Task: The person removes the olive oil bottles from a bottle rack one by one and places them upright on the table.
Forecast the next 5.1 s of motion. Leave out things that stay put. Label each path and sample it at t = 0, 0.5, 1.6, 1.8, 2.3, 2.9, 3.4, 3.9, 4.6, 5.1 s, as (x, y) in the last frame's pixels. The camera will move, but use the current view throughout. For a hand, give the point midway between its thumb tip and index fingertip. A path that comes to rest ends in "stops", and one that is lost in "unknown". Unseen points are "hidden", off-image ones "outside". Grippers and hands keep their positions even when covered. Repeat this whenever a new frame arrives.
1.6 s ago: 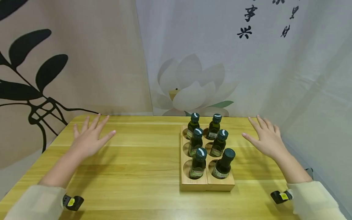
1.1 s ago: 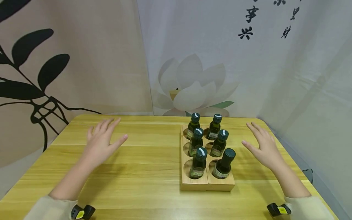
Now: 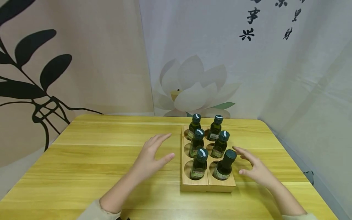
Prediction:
small green olive oil bottle: (199, 166) (199, 166) (199, 166) (199, 166) (197, 162) (189, 149) (179, 134) (175, 122) (172, 114) (173, 120)
left hand: (170, 143) (189, 150) (202, 155) (201, 154) (199, 147) (190, 134) (180, 119) (174, 106) (171, 98) (171, 105)
right hand: (231, 158) (228, 166) stops

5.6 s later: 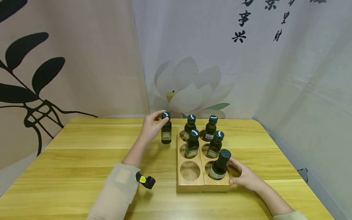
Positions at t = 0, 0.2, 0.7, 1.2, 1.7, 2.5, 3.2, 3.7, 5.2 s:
small green olive oil bottle: (192, 145) (192, 145) (192, 145) (192, 145) (192, 145) (192, 145) (192, 144) (188, 140) (150, 129)
left hand: (164, 115) (164, 117) (165, 120) (164, 114) (182, 121) (193, 133) (193, 131) (189, 124) (147, 112)

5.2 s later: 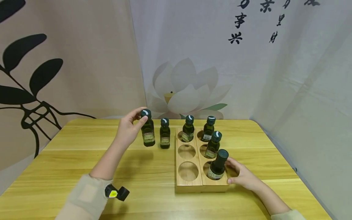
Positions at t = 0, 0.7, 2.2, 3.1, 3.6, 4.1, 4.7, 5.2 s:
small green olive oil bottle: (148, 129) (145, 122) (147, 135) stops
left hand: (145, 113) (141, 107) (144, 121) (168, 113) (184, 115) (187, 117) (188, 117) (190, 117)

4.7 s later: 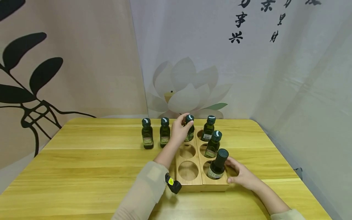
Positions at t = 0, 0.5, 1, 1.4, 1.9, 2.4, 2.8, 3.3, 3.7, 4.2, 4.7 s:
small green olive oil bottle: (189, 129) (189, 129) (189, 126) (188, 126) (181, 128) (165, 130) (153, 132) (140, 134) (132, 131) (126, 125) (127, 123)
left hand: (188, 117) (190, 116) (191, 111) (190, 110) (182, 110) (165, 112) (152, 114) (138, 115) (128, 112) (122, 107) (122, 106)

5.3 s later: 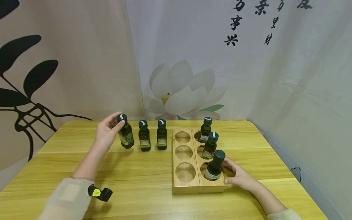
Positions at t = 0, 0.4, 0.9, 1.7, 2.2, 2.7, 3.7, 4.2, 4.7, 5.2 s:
dark olive oil bottle with tall cap: (215, 167) (215, 167) (215, 167) (215, 167) (215, 167) (215, 167) (215, 167) (215, 166) (215, 163) (208, 152)
left hand: (121, 116) (122, 120) (122, 123) (137, 115) (169, 128) (200, 143) (219, 154) (219, 153) (219, 146) (212, 135)

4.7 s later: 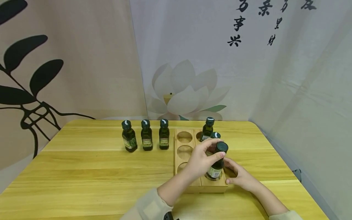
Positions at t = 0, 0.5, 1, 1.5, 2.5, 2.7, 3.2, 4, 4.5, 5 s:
dark olive oil bottle with tall cap: (217, 163) (210, 152) (196, 141) (179, 138) (161, 139) (162, 141) (162, 146) (163, 152) stops
left hand: (221, 147) (214, 134) (199, 123) (181, 121) (161, 122) (161, 124) (162, 131) (162, 137) (165, 127) (191, 130)

